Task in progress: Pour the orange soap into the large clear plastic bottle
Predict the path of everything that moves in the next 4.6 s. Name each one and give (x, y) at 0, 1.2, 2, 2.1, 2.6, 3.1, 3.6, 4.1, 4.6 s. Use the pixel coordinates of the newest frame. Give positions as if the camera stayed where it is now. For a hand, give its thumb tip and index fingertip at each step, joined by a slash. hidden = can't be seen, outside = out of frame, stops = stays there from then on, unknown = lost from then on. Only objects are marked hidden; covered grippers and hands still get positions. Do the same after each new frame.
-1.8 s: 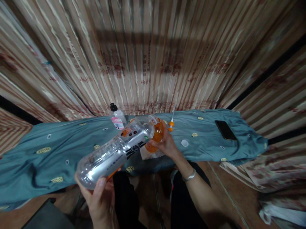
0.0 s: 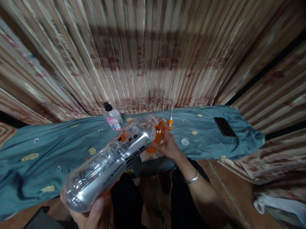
left hand: (105, 186)/(68, 177) (101, 188)/(68, 178) (102, 187)/(70, 176) (103, 188)/(71, 175) (104, 188)/(68, 176) (103, 190)/(73, 179) (103, 189)/(74, 178) (106, 190)/(75, 178) (111, 187)/(76, 176)

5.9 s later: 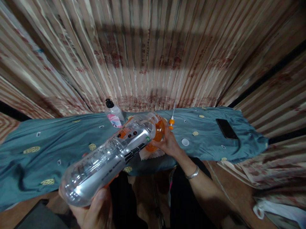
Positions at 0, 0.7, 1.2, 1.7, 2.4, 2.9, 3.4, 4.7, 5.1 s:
left hand: (108, 181)/(68, 172) (107, 182)/(70, 171) (109, 182)/(69, 172) (108, 182)/(73, 170) (109, 183)/(69, 172) (107, 185)/(71, 172) (107, 186)/(69, 172) (116, 188)/(70, 179) (116, 186)/(71, 182)

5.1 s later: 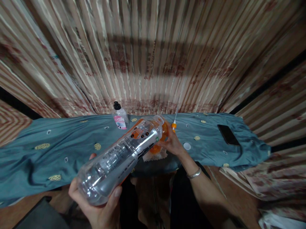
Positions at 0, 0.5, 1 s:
left hand: (122, 182)/(83, 174) (126, 185)/(82, 172) (127, 181)/(89, 165)

